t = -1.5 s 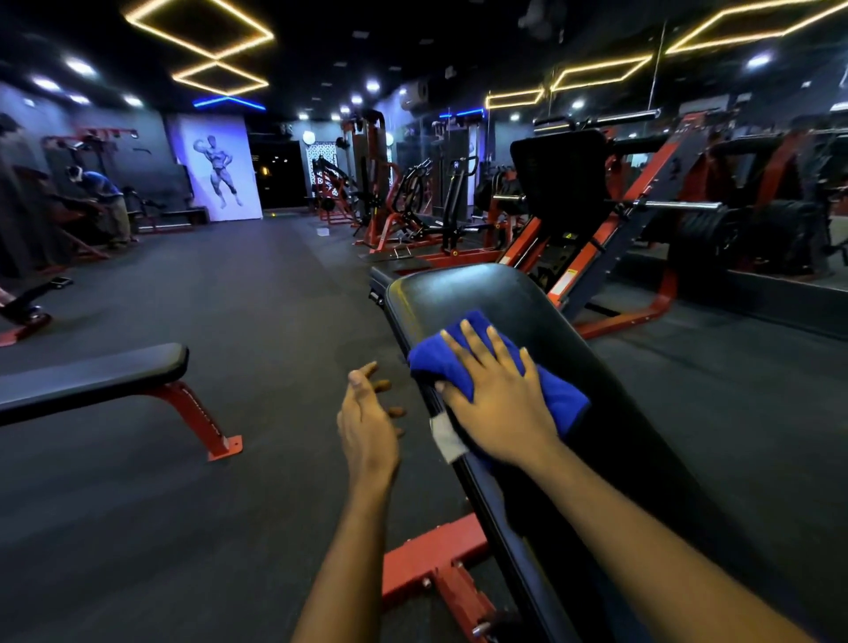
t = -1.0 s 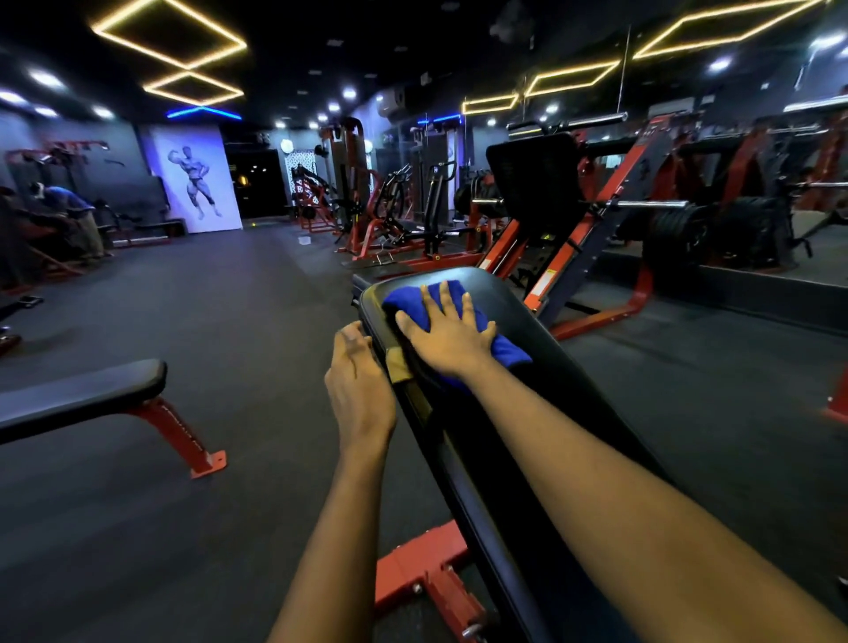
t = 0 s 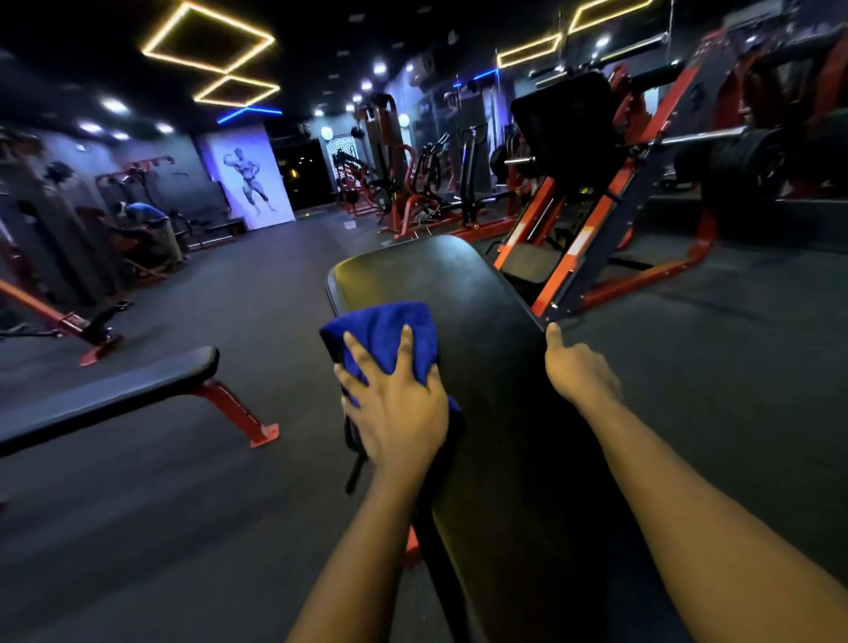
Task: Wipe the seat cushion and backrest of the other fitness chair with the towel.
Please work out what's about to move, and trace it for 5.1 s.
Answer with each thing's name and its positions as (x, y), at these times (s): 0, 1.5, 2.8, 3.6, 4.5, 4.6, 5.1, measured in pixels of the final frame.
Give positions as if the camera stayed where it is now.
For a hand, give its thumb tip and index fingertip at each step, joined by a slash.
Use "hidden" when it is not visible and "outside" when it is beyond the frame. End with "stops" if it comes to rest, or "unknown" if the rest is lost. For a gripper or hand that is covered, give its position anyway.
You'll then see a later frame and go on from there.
blue towel: (388, 361) (475, 281) (434, 272) (580, 380) (654, 469) (694, 516) outside
left hand: (434, 361)/(404, 323) (486, 298)/(498, 271) (338, 305)/(321, 285) (337, 314)/(321, 296) (410, 358)/(379, 330) (430, 380)/(402, 349) (496, 495)/(452, 448)
right hand: (557, 325)/(576, 358) (571, 329)/(580, 355) (398, 282)/(416, 243) (556, 390)/(582, 356) (639, 484)/(662, 447) (694, 529)/(701, 504) outside

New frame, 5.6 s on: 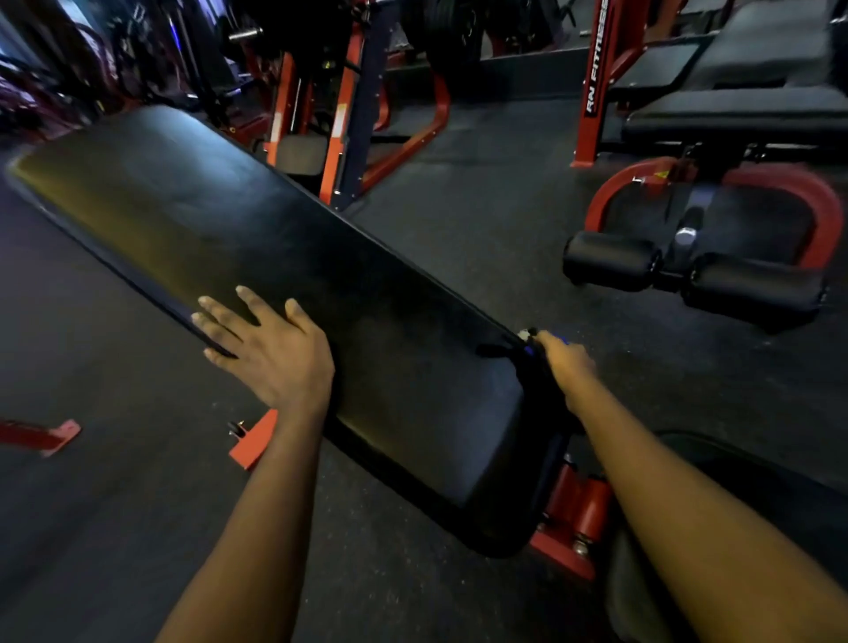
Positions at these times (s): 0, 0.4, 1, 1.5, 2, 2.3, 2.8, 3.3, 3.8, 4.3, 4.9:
blue towel: (535, 347) (575, 409) (566, 419) (562, 440) (568, 409) (564, 408) (528, 349) (513, 334) (456, 293) (390, 252) (342, 224)
left hand: (289, 305)/(242, 294) (352, 326)/(341, 298) (422, 396)/(420, 360) (425, 397)/(419, 359) (423, 395)/(418, 356) (424, 388)/(413, 348) (277, 329)/(232, 307) (284, 324)/(229, 308) (222, 302)/(164, 296) (178, 274)/(119, 274) (131, 257)/(113, 260)
right hand: (531, 332)/(539, 356) (555, 399)/(568, 408) (540, 426)/(560, 403) (532, 441)/(559, 420) (540, 409)/(568, 392) (532, 409)/(568, 391) (525, 339)/(536, 349) (514, 321)/(530, 338) (447, 286)/(470, 290) (377, 248)/(403, 245) (328, 219)/(359, 219)

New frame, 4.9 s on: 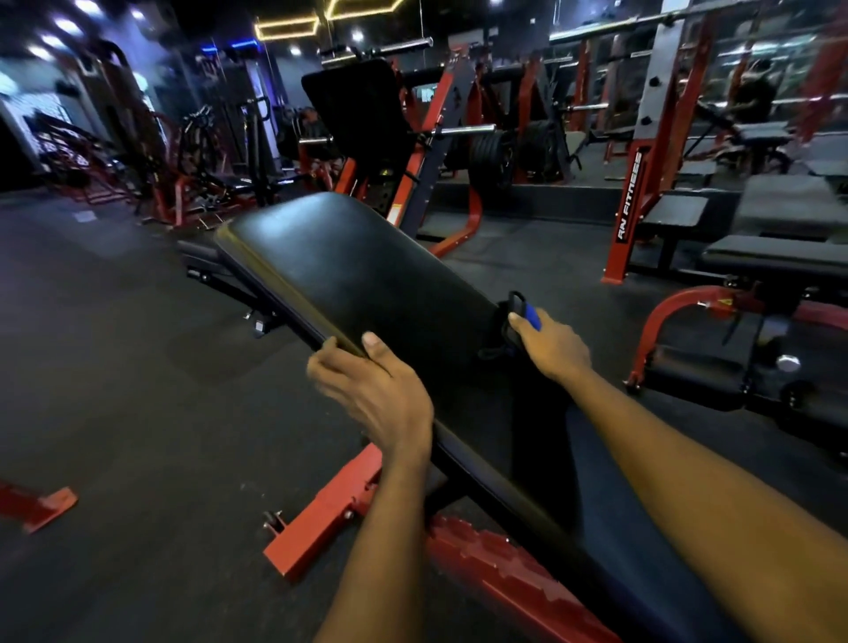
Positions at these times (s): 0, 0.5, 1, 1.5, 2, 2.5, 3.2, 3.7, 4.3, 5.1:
blue towel: (519, 322) (470, 286) (494, 304) (438, 262) (395, 230) (376, 215) (328, 193) (312, 194) (289, 197) (256, 225)
left hand: (372, 335)/(337, 334) (332, 288)/(281, 289) (291, 248)/(240, 266) (296, 247)/(241, 265) (257, 216)/(208, 232) (258, 217)/(210, 229) (250, 221)/(205, 231) (247, 222)/(204, 231) (238, 224)/(205, 232) (120, 266)/(151, 270)
right hand: (516, 317)/(528, 319) (469, 273)/(479, 284) (491, 296)/(500, 306) (436, 254)/(443, 262) (391, 221)/(401, 235) (372, 200)/(388, 217) (323, 181)/(332, 194) (307, 182)/(321, 189) (288, 193)/(290, 194) (196, 227)/(219, 226)

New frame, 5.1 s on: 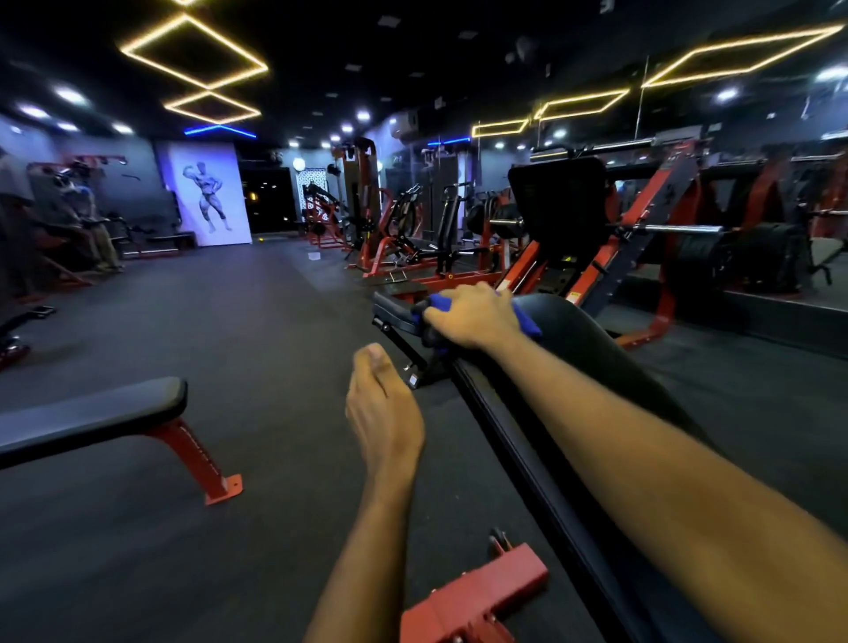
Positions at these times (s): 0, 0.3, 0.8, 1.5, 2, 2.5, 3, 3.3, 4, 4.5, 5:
blue towel: (474, 318) (472, 331) (456, 342) (467, 356) (515, 435) (596, 570) outside outside outside outside outside
left hand: (368, 349)/(384, 351) (485, 286)/(442, 296) (487, 341)/(440, 313) (494, 368)/(468, 319) (550, 432)/(518, 376) (650, 606)/(614, 521) outside outside unknown
right hand: (425, 313)/(439, 311) (543, 269)/(536, 277) (613, 336)/(607, 356) (619, 331)/(613, 355) (687, 389)/(682, 409) outside outside outside outside outside outside

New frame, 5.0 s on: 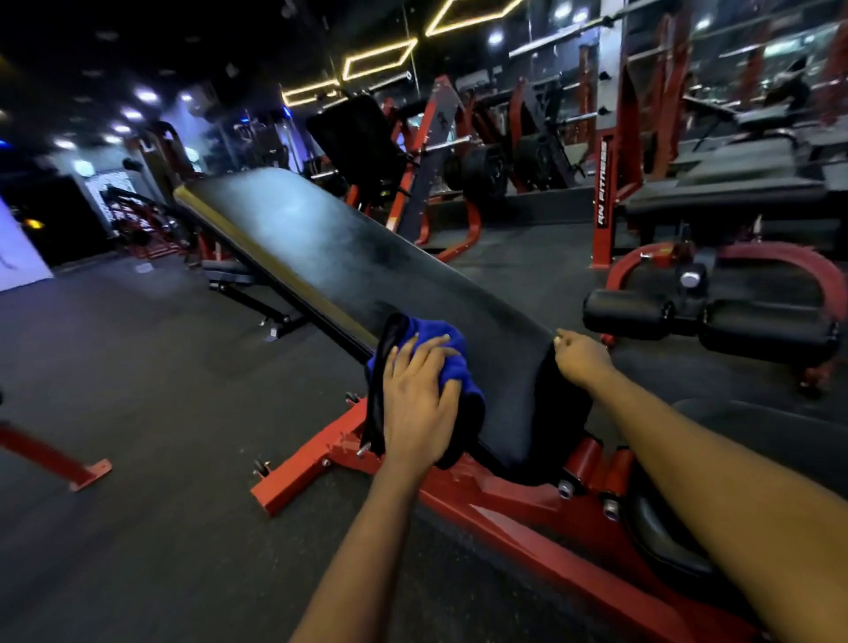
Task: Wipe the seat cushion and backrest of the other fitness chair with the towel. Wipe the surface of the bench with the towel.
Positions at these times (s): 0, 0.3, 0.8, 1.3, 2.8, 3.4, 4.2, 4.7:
blue towel: (427, 378) (349, 420) (200, 547) outside hidden outside outside outside
left hand: (454, 377)/(460, 357) (326, 419)/(337, 382) (133, 543)/(150, 509) outside unknown
right hand: (557, 342)/(554, 337) (397, 372)/(360, 343) (214, 475)/(219, 476) (11, 280)/(7, 275) unknown

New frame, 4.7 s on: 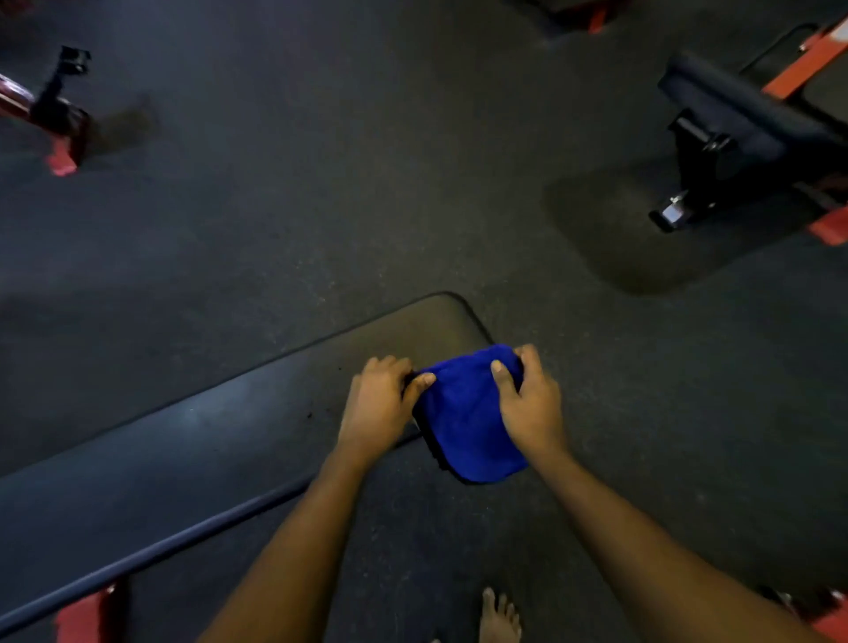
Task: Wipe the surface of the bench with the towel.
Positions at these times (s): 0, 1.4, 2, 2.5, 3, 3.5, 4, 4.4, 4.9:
blue towel: (472, 414) (478, 363) (475, 352) (478, 351) (465, 336) (450, 320) (456, 323) (465, 329) (466, 349)
left hand: (429, 375)/(411, 392) (381, 317)/(365, 312) (381, 317)/(368, 311) (384, 320)/(370, 315) (385, 318)/(368, 312) (382, 314)/(366, 310) (383, 315)/(368, 312) (384, 317)/(369, 313) (377, 317)/(366, 313)
right hand: (499, 363)/(507, 371) (449, 358)/(460, 326) (448, 348)/(458, 317) (452, 349)/(460, 318) (446, 336)/(448, 306) (433, 327)/(430, 299) (437, 326)/(437, 298) (448, 324)/(452, 297) (442, 352)/(442, 321)

